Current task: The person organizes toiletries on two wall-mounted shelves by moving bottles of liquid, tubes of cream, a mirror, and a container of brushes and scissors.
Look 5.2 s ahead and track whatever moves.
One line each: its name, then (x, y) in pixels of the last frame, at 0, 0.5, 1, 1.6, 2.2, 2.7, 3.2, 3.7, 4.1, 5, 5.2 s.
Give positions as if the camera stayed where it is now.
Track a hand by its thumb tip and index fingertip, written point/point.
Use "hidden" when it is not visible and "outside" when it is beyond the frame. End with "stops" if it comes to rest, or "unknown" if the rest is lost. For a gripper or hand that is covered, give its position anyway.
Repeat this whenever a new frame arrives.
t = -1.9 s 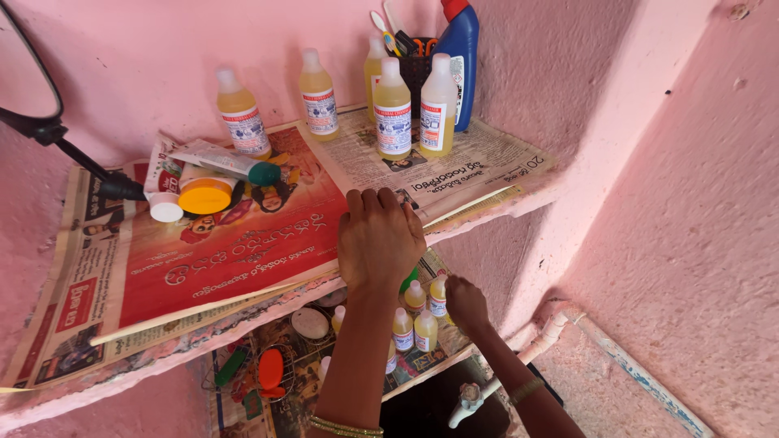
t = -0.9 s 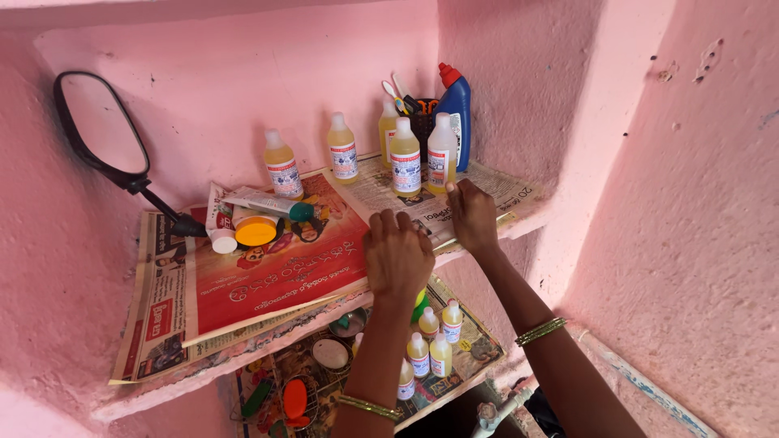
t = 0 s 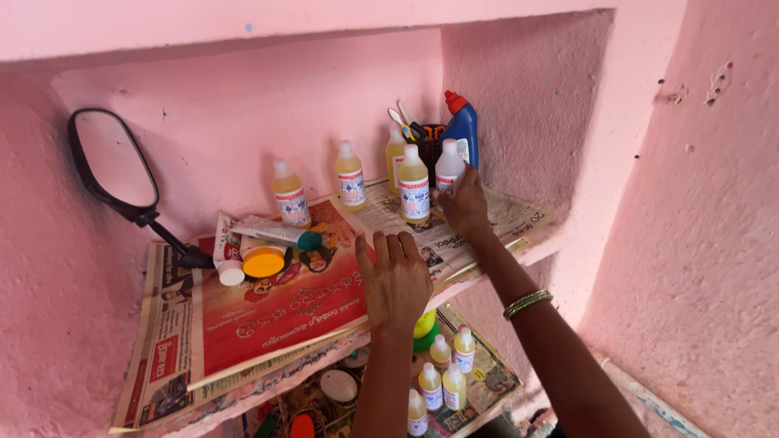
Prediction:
nearly empty translucent bottle: (449, 174) (456, 184) (520, 279) (496, 358) (483, 363) stops
small bottle of yellow liquid: (414, 186) (414, 186) (414, 186) (414, 186) (414, 186) (414, 186) (414, 186) (409, 188) (415, 195) (475, 235) (509, 307)
left hand: (412, 258)/(400, 247) (415, 254)/(403, 252) (413, 260)/(408, 264) (410, 258)/(403, 264) (409, 261)/(401, 265) (408, 264)/(397, 267) (411, 270)/(397, 267) (412, 272)/(398, 266) (411, 271)/(399, 265) (406, 268)/(403, 269) (408, 266)/(402, 270)
right hand: (435, 194)/(464, 167) (441, 204)/(470, 182) (516, 300)/(513, 260) (483, 370)/(502, 348) (501, 373)/(504, 356) (496, 281)/(495, 273) (461, 215)/(456, 202) (402, 207)/(426, 180) (406, 220)/(421, 193) (454, 255)/(470, 223) (489, 331)/(503, 292)

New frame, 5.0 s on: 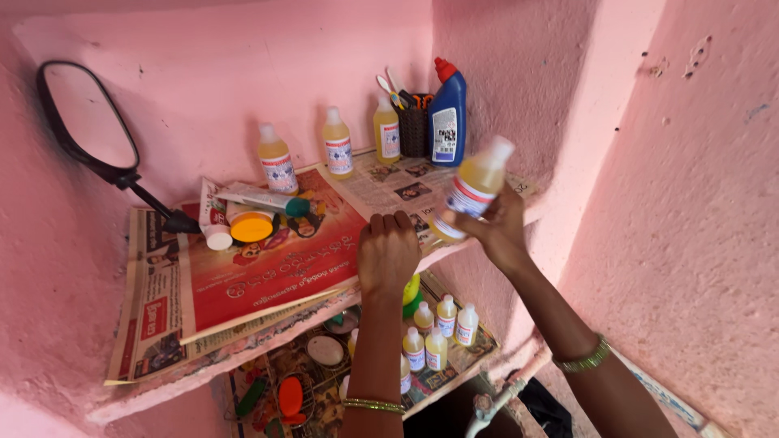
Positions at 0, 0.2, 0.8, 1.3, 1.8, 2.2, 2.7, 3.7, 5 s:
small bottle of yellow liquid: (472, 191) (502, 259) (470, 340) (458, 345) stops
red toothpaste tube with white cap: (213, 214) (213, 214) (213, 214) (213, 214) (213, 214) (213, 214) (213, 214) (211, 211) (338, 230)
cream tube with orange cap: (250, 220) (250, 220) (250, 220) (250, 220) (250, 220) (250, 220) (257, 222) (272, 227) (349, 200)
white tube with green cap: (263, 200) (263, 200) (263, 200) (263, 200) (263, 200) (263, 200) (263, 200) (275, 207) (335, 188)
left hand: (399, 229)/(396, 230) (401, 228)/(395, 231) (395, 231)/(393, 231) (395, 231)/(393, 232) (401, 230)/(391, 231) (395, 234)/(387, 226) (308, 229)/(283, 189) (289, 222)/(254, 214) (319, 246)/(284, 184)
right hand: (447, 216)/(463, 184) (477, 287)/(491, 251) (460, 359)/(474, 330) (462, 352)/(468, 330) (461, 257)/(460, 248) (393, 206)/(394, 195) (391, 210)/(392, 203) (401, 209)/(399, 202) (406, 207)/(403, 201)

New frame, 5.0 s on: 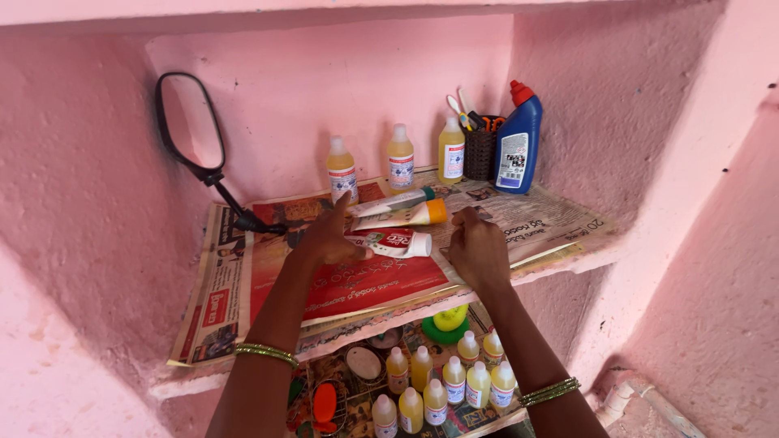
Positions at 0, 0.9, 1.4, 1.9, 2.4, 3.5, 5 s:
small bottle of yellow liquid: (342, 172) (340, 165) (344, 171) (346, 171) (337, 166) (336, 230) outside
red toothpaste tube with white cap: (389, 243) (419, 232) stops
cream tube with orange cap: (404, 215) (428, 210) stops
white tube with green cap: (392, 202) (410, 198) stops
left hand: (369, 257)/(344, 193) (359, 201)/(355, 152) (354, 177)/(346, 153) (353, 179)/(318, 149) (359, 174)/(327, 167) (316, 292)/(284, 264) (302, 295)/(291, 299)
right hand: (461, 229)/(458, 223) (452, 228)/(450, 212) (454, 232)/(452, 218) (455, 231)/(453, 220) (457, 228)/(455, 221) (459, 230)/(456, 222) outside/(368, 385)

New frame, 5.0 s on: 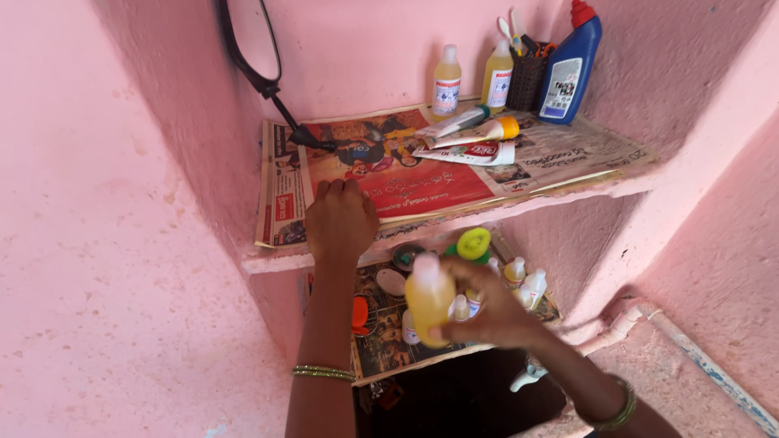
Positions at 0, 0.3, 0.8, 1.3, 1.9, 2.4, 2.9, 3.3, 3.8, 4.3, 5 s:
small bottle of yellow liquid: (430, 301) (391, 335) (376, 323) (377, 318) (377, 318) (377, 318) (377, 318) hidden hidden hidden hidden
small bottle of yellow liquid: (447, 83) (447, 83) (447, 83) (447, 83) (447, 83) (447, 83) (447, 83) (447, 83) (447, 83) (440, 80) (401, 90)
left hand: (363, 196)/(352, 199) (363, 191)/(353, 196) (359, 191)/(351, 198) (357, 189)/(347, 196) (360, 198)/(347, 200) (363, 193)/(355, 190) (451, 132)/(433, 120) (433, 141)/(425, 130) (435, 143)/(426, 133) (433, 141)/(424, 132) (425, 130)/(395, 88)
right hand: (434, 331)/(425, 270) (389, 357)/(393, 315) (375, 340)/(386, 316) (376, 336)/(383, 315) (523, 162)/(520, 149) (508, 143)/(508, 127) (507, 144)/(506, 131) (510, 148)/(505, 133) (467, 74)/(472, 42) (431, 90)/(453, 56) (403, 114)/(401, 84)

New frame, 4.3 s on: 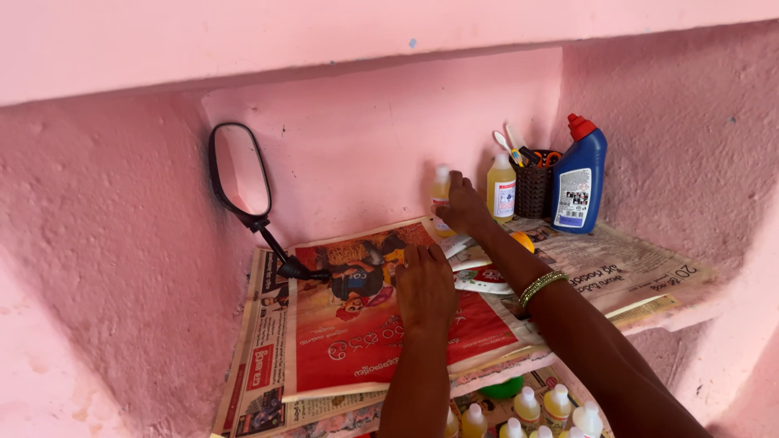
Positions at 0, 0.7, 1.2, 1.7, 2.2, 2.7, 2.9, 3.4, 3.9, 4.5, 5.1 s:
small bottle of yellow liquid: (443, 201) (398, 222) (397, 222) (399, 221) (395, 221) (394, 222) (395, 222) (395, 223) (398, 231) (395, 237) (364, 301)
small bottle of yellow liquid: (502, 189) (502, 189) (490, 194) (479, 198) (469, 203) (474, 209) (477, 204) (467, 215) (466, 246) (464, 248) (471, 252)
left hand: (440, 272)/(429, 262) (429, 262)/(390, 223) (423, 263)/(387, 224) (423, 265)/(387, 223) (419, 266)/(383, 223) (421, 266)/(380, 225) (417, 266)/(381, 225) (418, 268)/(381, 224) (420, 260)/(370, 233) (418, 262)/(382, 263) (394, 337)/(354, 324)
right hand: (434, 210)/(454, 176) (405, 242)/(400, 211) (485, 181)/(483, 150) (490, 183)/(492, 164) (477, 222)/(493, 192) (485, 231)/(501, 200) (485, 221)/(502, 197) (458, 247)/(473, 212) (456, 280)/(480, 241) (459, 286)/(481, 239) (464, 288)/(489, 235)

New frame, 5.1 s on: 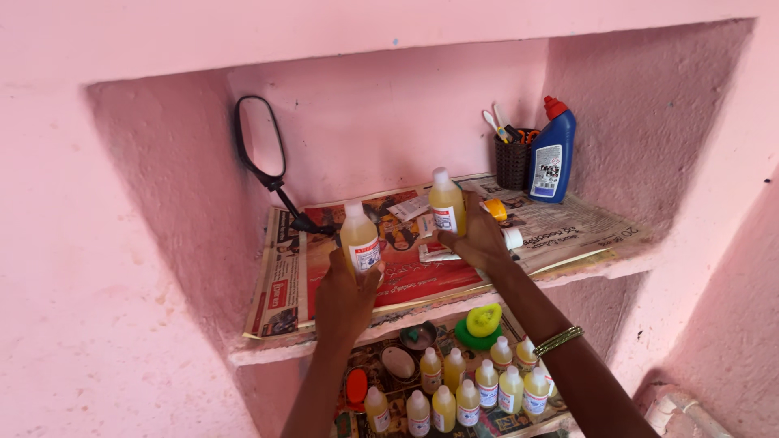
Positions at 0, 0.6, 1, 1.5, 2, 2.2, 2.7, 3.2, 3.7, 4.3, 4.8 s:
small bottle of yellow liquid: (447, 208) (460, 218) (429, 242) (435, 236) (438, 243) (437, 241) (440, 247) (454, 318) (403, 432) hidden hidden
left hand: (381, 267)/(351, 258) (380, 262)/(336, 252) (372, 262)/(336, 253) (376, 287)/(340, 264) (385, 283)/(365, 257) (383, 286)/(364, 263) (373, 298)/(336, 268) (369, 297)/(345, 281) (364, 295)/(344, 280) stops
right hand: (439, 236)/(462, 195) (443, 241)/(465, 208) (412, 270)/(434, 237) (419, 271)/(434, 233) (435, 278)/(432, 244) (434, 278)/(430, 244) (431, 282)/(432, 247) (428, 354)/(437, 320) outside/(398, 415) outside/(353, 429) outside/(345, 436)

